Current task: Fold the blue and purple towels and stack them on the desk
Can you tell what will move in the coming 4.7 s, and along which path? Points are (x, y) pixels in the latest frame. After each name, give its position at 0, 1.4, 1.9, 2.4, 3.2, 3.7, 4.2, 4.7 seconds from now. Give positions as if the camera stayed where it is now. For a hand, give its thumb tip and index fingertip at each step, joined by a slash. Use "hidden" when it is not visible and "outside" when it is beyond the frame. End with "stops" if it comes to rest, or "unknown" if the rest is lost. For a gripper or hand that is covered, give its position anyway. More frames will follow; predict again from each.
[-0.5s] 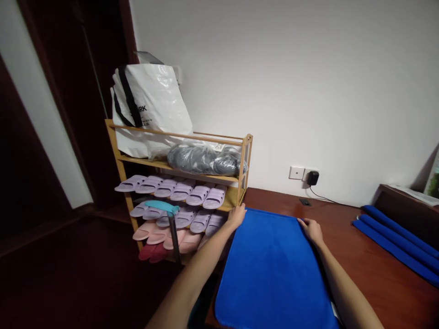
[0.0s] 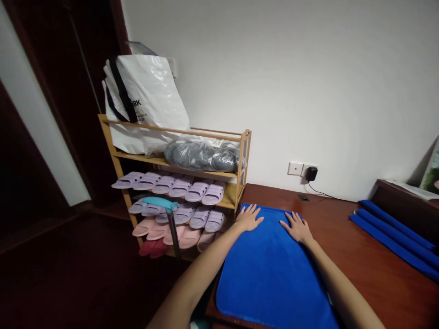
blue towel: (273, 263) (277, 239) (271, 213) (272, 210) (273, 206) stops
blue towel: (395, 241) (395, 241) (395, 241) (395, 241) (395, 241) (393, 247) (363, 292) (350, 306)
left hand: (265, 216)/(262, 207) (267, 281)/(272, 253) (263, 231)/(265, 219) unknown
right hand: (282, 220)/(286, 212) (288, 280)/(289, 253) (280, 235)/(282, 221) unknown

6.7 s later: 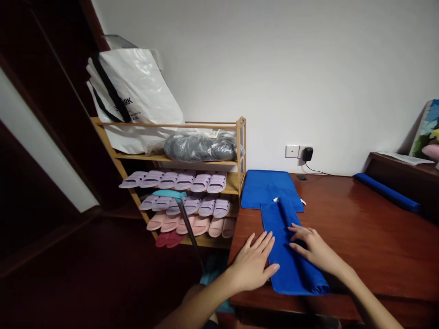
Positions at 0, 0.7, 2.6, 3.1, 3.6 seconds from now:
blue towel: (289, 245) (299, 247) (346, 248) (331, 252) (330, 253)
left hand: (280, 269)/(278, 240) (263, 247)/(262, 232) (269, 273)/(281, 253) (239, 280)/(250, 258) (238, 248)/(244, 246)
right hand: (291, 246)/(289, 244) (272, 299)/(273, 279) unknown

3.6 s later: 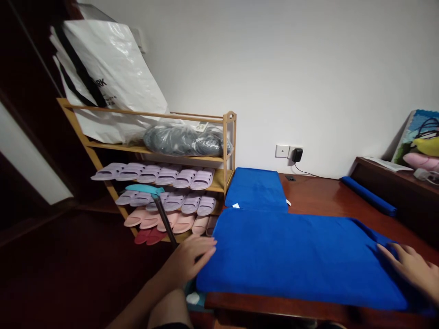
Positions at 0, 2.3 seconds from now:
blue towel: (305, 258) (282, 238)
left hand: (212, 250)/(220, 247) (234, 198)/(237, 190)

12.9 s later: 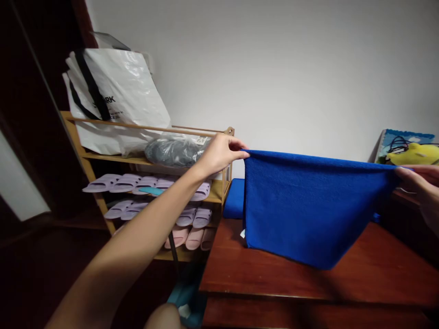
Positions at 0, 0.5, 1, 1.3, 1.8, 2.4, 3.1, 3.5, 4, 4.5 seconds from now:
blue towel: (309, 206) (298, 224) (289, 262) (274, 262) (270, 249) (266, 245) (268, 249) (264, 242) (263, 242) (266, 251)
left hand: (251, 155)/(249, 153) (232, 161)/(233, 160) (234, 182)/(233, 184) (240, 190)/(239, 191) (241, 194)/(239, 191) (248, 201)/(251, 196) (256, 209)/(253, 201) (242, 270)/(251, 249) (235, 280)/(245, 255) (232, 294)/(244, 263)

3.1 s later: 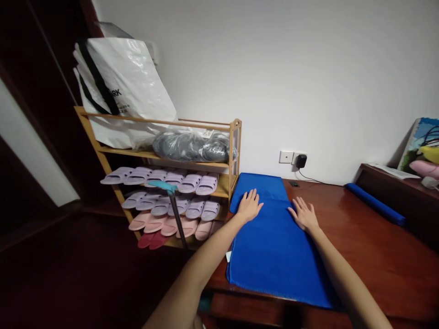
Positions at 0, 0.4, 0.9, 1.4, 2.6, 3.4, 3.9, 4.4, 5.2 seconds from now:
blue towel: (261, 189) (261, 189) (261, 189) (261, 189) (261, 189) (266, 208) (268, 229) (266, 219) (266, 219)
blue towel: (276, 249) (272, 244) (271, 245) (274, 254) (279, 277) (279, 277) (279, 277) (289, 302) (279, 294)
left hand: (264, 204)/(261, 196) (248, 268)/(258, 247) (241, 277)/(251, 253) (237, 292)/(250, 261) (225, 234)/(237, 221) unknown
right hand: (289, 208)/(293, 199) (291, 265)/(287, 240) unknown

